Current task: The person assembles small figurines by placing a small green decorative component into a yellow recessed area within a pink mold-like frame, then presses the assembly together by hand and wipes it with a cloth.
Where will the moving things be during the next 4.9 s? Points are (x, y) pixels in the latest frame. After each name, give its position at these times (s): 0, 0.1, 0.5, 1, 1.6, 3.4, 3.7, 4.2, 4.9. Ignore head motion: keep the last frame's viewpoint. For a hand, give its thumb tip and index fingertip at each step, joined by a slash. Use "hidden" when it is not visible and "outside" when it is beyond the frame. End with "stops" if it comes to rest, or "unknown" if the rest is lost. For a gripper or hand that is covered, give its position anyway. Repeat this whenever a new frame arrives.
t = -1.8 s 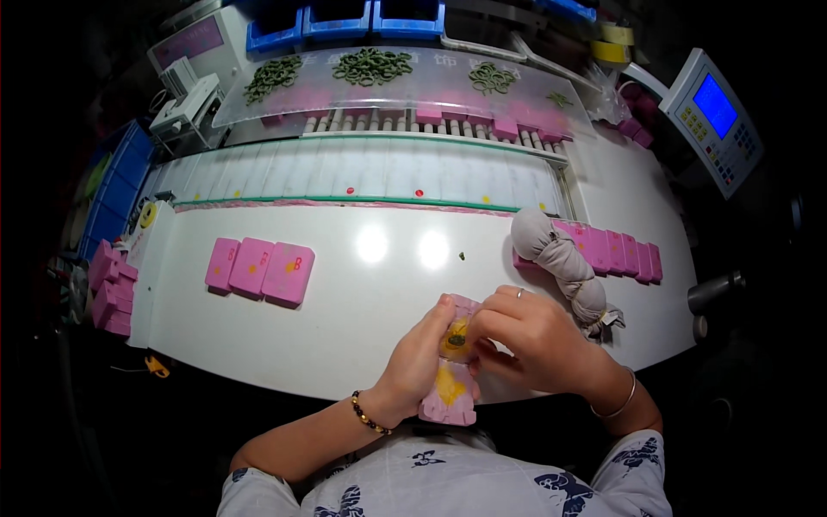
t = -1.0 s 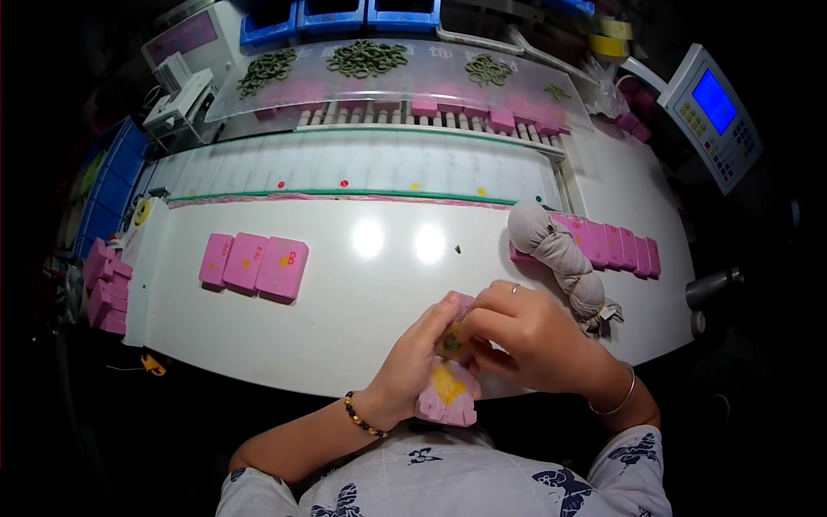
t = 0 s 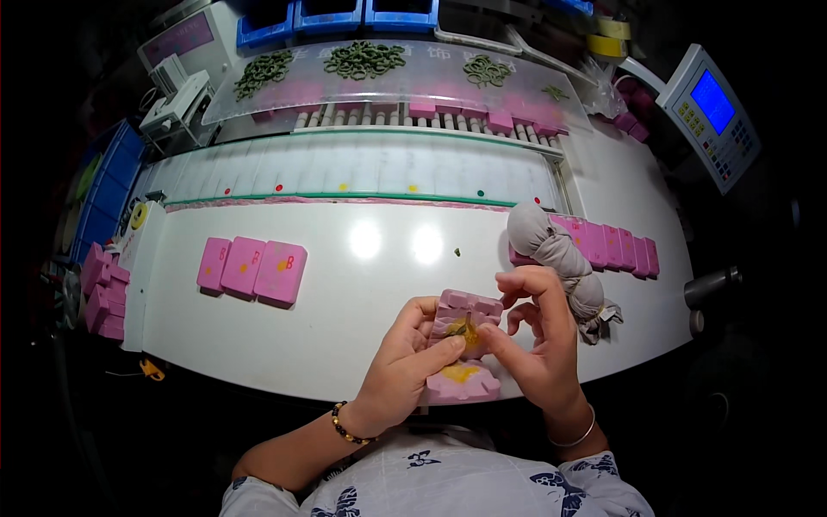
pale pink rubber mold: (464, 349) (465, 350) (471, 350) (458, 353) (459, 340) (395, 306) (385, 293) (391, 317) (421, 318)
knotted gray cloth pouch: (560, 260) (560, 260) (560, 260) (560, 260) (560, 260) (490, 319) (487, 333) (516, 287) (576, 268)
left hand: (457, 336)/(460, 308) (456, 337)/(455, 306) (459, 339)/(455, 304) (445, 342)/(442, 303) (450, 333)/(450, 304) (378, 277)/(376, 225) (376, 273)/(375, 220) (386, 291)/(384, 243) (417, 301)/(414, 260)
right hand: (482, 331)/(500, 286) (480, 339)/(491, 295) (468, 329)/(473, 317) (459, 334)/(462, 319) (467, 334)/(471, 301) (485, 330)/(442, 299) (469, 355)/(424, 328) (502, 303)/(471, 266) (502, 308)/(503, 238)

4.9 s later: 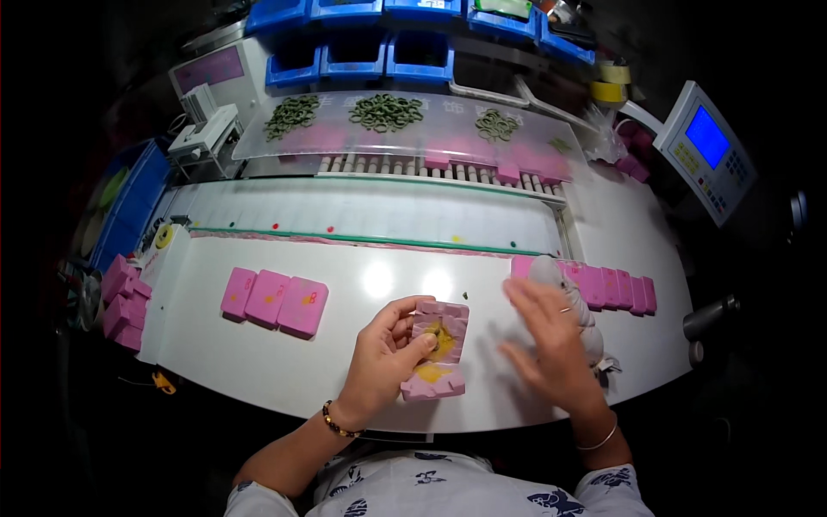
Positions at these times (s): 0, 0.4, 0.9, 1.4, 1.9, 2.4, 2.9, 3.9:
pale pink rubber mold: (437, 352) (459, 342) (469, 351) (437, 308) (321, 186) (265, 190) stops
bright pink rubber mold: (302, 306) (302, 306) (302, 306) (302, 306) (303, 305) (392, 286) (456, 282) (462, 281)
left hand: (432, 338)/(430, 302) (435, 350)/(439, 319) (446, 354)/(453, 331) (447, 343)/(430, 301) (327, 191)/(313, 186) (366, 258)/(386, 256) (464, 321)/(476, 236) (432, 260)/(442, 254)
right hand: (508, 346)/(511, 284) (456, 370)/(475, 307) (466, 370)/(483, 342) (444, 316)/(455, 298) (315, 334)/(323, 267) (399, 326)/(404, 253) (443, 315)/(463, 253) (482, 270)/(464, 243)

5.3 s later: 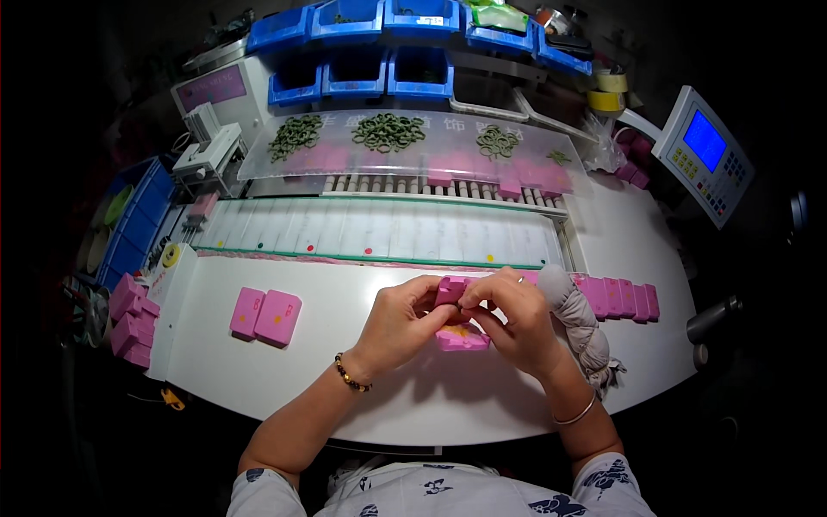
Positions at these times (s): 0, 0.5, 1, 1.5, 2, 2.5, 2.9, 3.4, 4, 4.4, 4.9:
bright pink rubber mold: (459, 314) (459, 305) (469, 320) (467, 342) (449, 326) (428, 310) (428, 310) (428, 310) (428, 310) (428, 310) (461, 326)
green wax piece with stem: (463, 311) (500, 282) (511, 268) (514, 286) (523, 283) (501, 298) (483, 310) (487, 309) (555, 163) hidden hidden
left hand: (450, 306)/(458, 290) (447, 304)/(451, 284) (449, 315)/(454, 292) (443, 343)/(458, 328) (436, 330)/(433, 302) (408, 286)/(414, 270) (476, 325)/(485, 328) (479, 325)/(483, 320) (431, 278)/(432, 266) (426, 287)/(409, 261) (456, 349)/(446, 287)
right hand: (473, 311)/(475, 303) (513, 271)/(517, 257) (520, 280)/(527, 276) (522, 316)/(517, 309) (524, 299)/(537, 297) (505, 315)/(514, 312) (491, 347)/(490, 344) (503, 325)/(506, 307) (550, 155)/(553, 154) (563, 148)/(563, 141) (489, 336)/(486, 307)

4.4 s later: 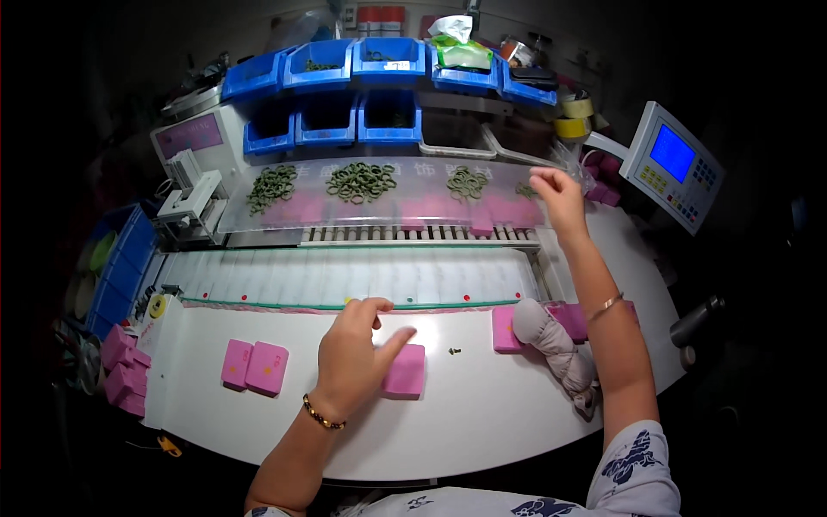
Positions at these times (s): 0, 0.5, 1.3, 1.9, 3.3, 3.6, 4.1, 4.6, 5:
bright pink rubber mold: (404, 371) (434, 366) (439, 385) (470, 402) (423, 376) (401, 389) (386, 381) (398, 390) (406, 399)
knotted gray cloth pouch: (557, 350) (557, 350) (557, 350) (557, 350) (489, 384) (527, 340) (463, 415) (553, 346) (494, 400)
left hand: (406, 331)/(388, 307) (440, 386)/(426, 329) (455, 410)/(439, 355) (456, 387)/(473, 378) (412, 341)/(423, 330) (393, 352)/(403, 337) (377, 346)/(378, 315) (384, 351)/(386, 320) (396, 366)/(391, 331)
right hand: (531, 181)/(531, 174) (470, 371)/(466, 344) (460, 386)/(458, 348) (471, 387)/(455, 357) (473, 395)/(436, 376) (530, 345)/(504, 308) (464, 428)/(426, 407) (571, 358)/(545, 323) (488, 411)/(455, 391)

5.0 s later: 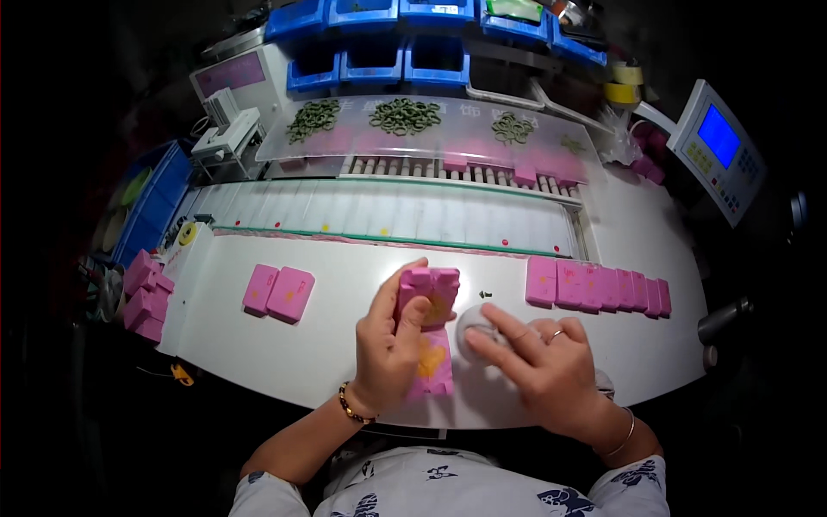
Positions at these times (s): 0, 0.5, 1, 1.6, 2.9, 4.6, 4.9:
bright pink rubber mold: (429, 328) (448, 309) (457, 320) (357, 207) (225, 192) stops
bright pink rubber mold: (289, 293) (289, 293) (289, 293) hidden (448, 355) stops
knotted gray cloth pouch: (519, 349) (594, 306) stops
green wax piece with stem: hidden hidden hidden hidden hidden (456, 333) (478, 313)
left hand: (423, 300)/(421, 264) (411, 282)/(453, 279) (448, 336)/(447, 307) (373, 224)/(357, 214) (460, 387)/(470, 299) (444, 333)/(450, 317) (444, 324)/(450, 311)
right hand: (510, 364)/(480, 336) (508, 320)/(511, 271) (477, 339)/(483, 315) (462, 288)/(472, 237) (459, 380)/(460, 321) (464, 334)/(466, 315) (465, 332)/(468, 324)

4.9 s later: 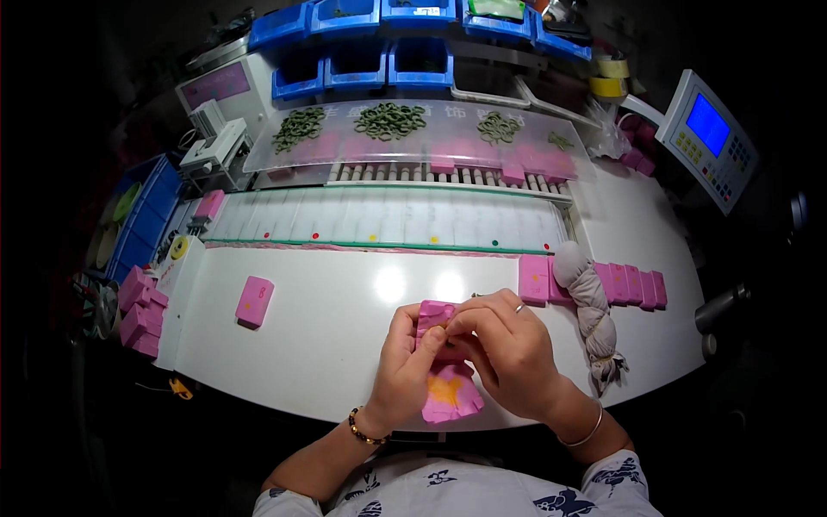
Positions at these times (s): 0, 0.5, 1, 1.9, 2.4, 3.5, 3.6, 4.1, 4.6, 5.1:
bright pink rubber mold: (446, 362) (431, 357) (446, 371) (446, 385) (443, 375) (430, 365) stops
green wax piece with stem: (470, 314) (502, 279) (476, 308) (469, 327) (461, 311) (484, 296) (486, 294) (537, 198) (562, 142) (559, 139)
left hand: (437, 327)/(442, 313) (423, 319)/(447, 308) (449, 336)/(474, 317) (450, 365)/(471, 337) (448, 353)/(465, 316) (431, 341)/(446, 314) (432, 342)/(447, 314) (432, 341)/(444, 322) stops
right hand: (458, 334)/(460, 327) (515, 292)/(521, 281) (497, 345)/(488, 327) (486, 341)/(480, 346) (484, 323)/(472, 330) (505, 305)/(511, 301) (508, 302)/(514, 297) (567, 176)/(571, 179) (567, 141)/(572, 144) (564, 132)/(568, 136)

